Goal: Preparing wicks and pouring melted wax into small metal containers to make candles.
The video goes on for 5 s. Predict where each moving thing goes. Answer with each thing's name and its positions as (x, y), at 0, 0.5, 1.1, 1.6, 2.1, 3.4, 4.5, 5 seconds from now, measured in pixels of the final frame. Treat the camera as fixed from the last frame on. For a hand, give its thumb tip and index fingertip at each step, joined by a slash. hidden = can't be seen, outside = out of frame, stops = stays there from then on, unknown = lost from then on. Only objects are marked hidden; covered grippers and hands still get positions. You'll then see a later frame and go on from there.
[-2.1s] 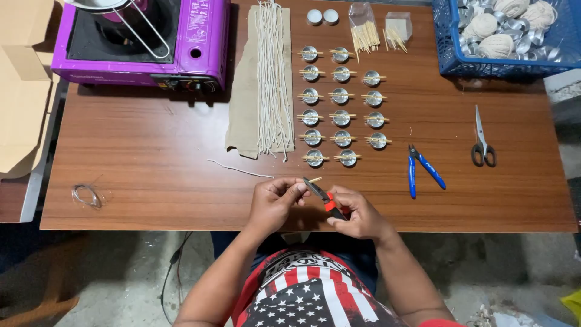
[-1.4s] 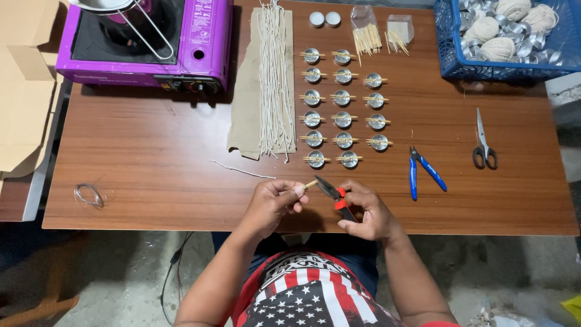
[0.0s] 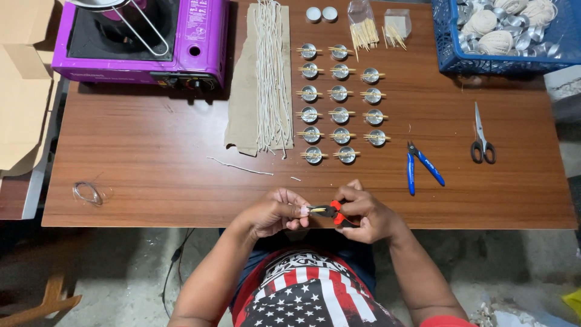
red and black needle-nose pliers: (335, 212) (338, 229) (434, 153) (440, 133) (455, 124) stops
wooden toothpick wick holder: (314, 210) (317, 224) (293, 195) (277, 185) (291, 186) (311, 179) (303, 183) (302, 186)
left hand: (308, 212)/(309, 212) (309, 226)/(311, 224) (289, 201)/(292, 196) (272, 190)/(274, 186) (280, 191)/(279, 175) (293, 177)/(291, 176) (292, 183)/(273, 177) (293, 184)/(286, 179)
right hand: (337, 231)/(349, 223) (336, 248)/(348, 239) (420, 167)/(436, 172) (428, 145)/(441, 150) (387, 157)/(382, 156) (319, 184)/(317, 177) (308, 189)/(307, 182) (308, 191)/(307, 185)

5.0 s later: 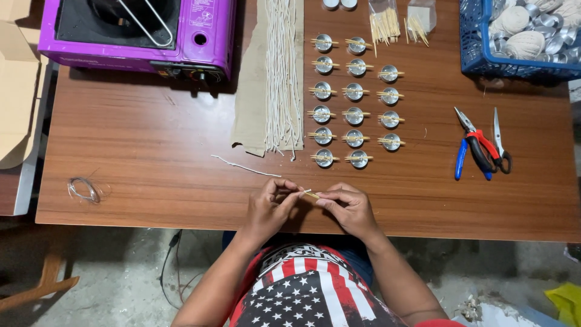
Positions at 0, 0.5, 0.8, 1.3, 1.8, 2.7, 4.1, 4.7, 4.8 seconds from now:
wooden toothpick wick holder: (312, 195) (314, 200) (317, 196) (318, 199) (319, 210) (318, 218) (322, 202) stops
short white wick piece: (307, 192) (311, 197) (310, 193) (314, 197) (316, 210) (316, 218) (318, 202) stops
left hand: (303, 195)/(296, 188) (305, 201)/(291, 194) (310, 198)/(308, 191) (308, 200)/(309, 200) (310, 212)/(308, 200) (318, 222)/(309, 203) (314, 204)/(316, 200) stops
right hand: (318, 201)/(317, 195) (319, 203)/(317, 197) (320, 201)/(319, 194) (325, 203)/(322, 196) (325, 214)/(323, 209) (323, 222)/(323, 217) (330, 204)/(328, 201) stops

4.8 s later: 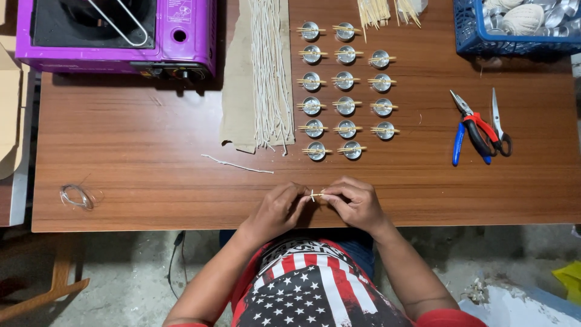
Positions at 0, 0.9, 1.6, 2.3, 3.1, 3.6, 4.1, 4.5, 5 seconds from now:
wooden toothpick wick holder: (315, 195) (321, 191) (318, 196) (322, 193) (320, 194) (309, 182) (296, 179) stops
short white wick piece: (312, 195) (316, 192) (316, 197) (318, 194) (316, 194) (304, 182) (291, 179) stops
left hand: (309, 198)/(309, 194) (311, 197)/(313, 192) (315, 202)/(313, 195) (316, 198)/(316, 192) (312, 199)/(313, 194) (298, 185)/(302, 181) (284, 183)/(288, 178) stops
right hand: (324, 195)/(321, 194) (322, 193)/(325, 188) (323, 195)/(322, 193) (322, 197)/(321, 190) (328, 194)/(328, 192) (339, 178)/(337, 173) (510, 29)/(504, 26) (492, 27)/(482, 29) (499, 20)/(503, 14)

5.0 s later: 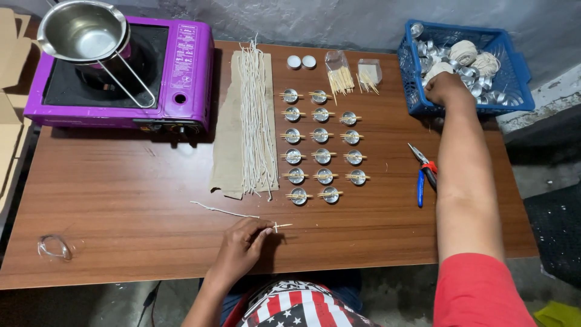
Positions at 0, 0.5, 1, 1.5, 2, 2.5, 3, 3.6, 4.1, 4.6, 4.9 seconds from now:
wooden toothpick wick holder: (280, 226) (276, 224) (279, 222) (283, 226) (289, 228) (290, 223) (311, 234) (362, 197) stops
short white wick piece: (276, 227) (271, 225) (274, 222) (279, 228) (285, 229) (287, 225) (310, 235) (359, 197) stops
small metal tealight cup: hidden (438, 88) (401, 159) (367, 199) (358, 197) stops
left hand: (268, 230)/(272, 224) (264, 229)/(268, 222) (269, 225)/(272, 222) (273, 230)/(276, 227) (277, 233)/(281, 225) (280, 227)/(282, 221) (297, 236)/(300, 224) (262, 233)/(258, 225) (258, 235)/(255, 231) stops
right hand: (436, 93)/(438, 89) (433, 92)/(441, 85) (397, 175)/(405, 170) (360, 212)/(376, 185) (350, 207)/(367, 184) (350, 209)/(366, 185) (320, 233)/(318, 228) (375, 201)/(373, 197) (370, 199)/(371, 190) (353, 207)/(363, 190) (355, 206)/(363, 192)

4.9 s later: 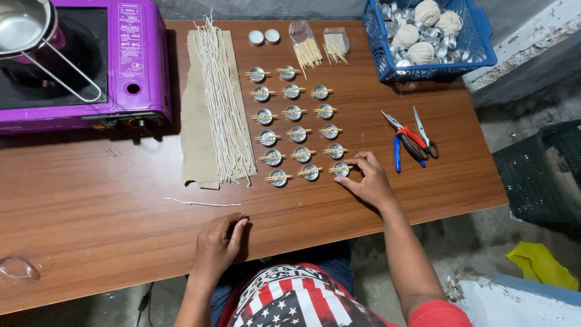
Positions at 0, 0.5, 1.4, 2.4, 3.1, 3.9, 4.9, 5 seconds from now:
left hand: (244, 222)/(242, 219) (244, 222)/(240, 219) (244, 223)/(241, 222) (215, 206)/(215, 204) (217, 205)/(216, 203) (200, 206)/(199, 205) stops
right hand: (338, 180)/(345, 165) (338, 180)/(345, 165) (338, 182)/(345, 165) (361, 164)/(358, 160) (352, 176)/(353, 171) (307, 196)/(305, 187) (272, 191)/(279, 171) (271, 192)/(280, 170)

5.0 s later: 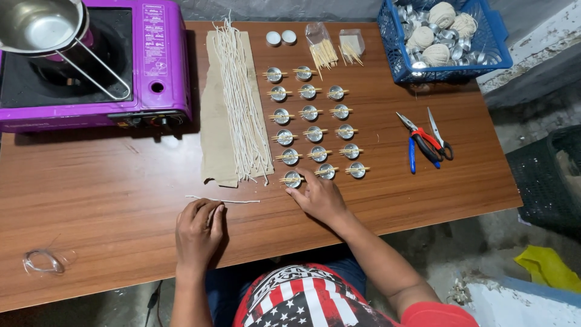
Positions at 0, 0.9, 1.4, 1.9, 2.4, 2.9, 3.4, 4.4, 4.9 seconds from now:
steel melting pot with wire handle: (36, 21) (36, 21) (36, 21) (36, 21) (36, 21) (36, 21) (39, 12) (32, 8) (27, 3)
left hand: (219, 207)/(219, 203) (234, 203)/(233, 200) (241, 202)/(241, 200) (224, 199)/(216, 204) (172, 210)/(166, 232) (141, 209)/(140, 224) (141, 202)/(141, 216) (141, 200)/(146, 215) (142, 201)/(147, 216)
right hand: (289, 191)/(297, 170) (398, 169)/(399, 164) (395, 171)/(397, 165) (404, 165)/(401, 167) (354, 111)/(351, 105) (164, 63)/(158, 75) (107, 45)/(107, 66) (100, 32)/(102, 50) (96, 27)/(99, 43)

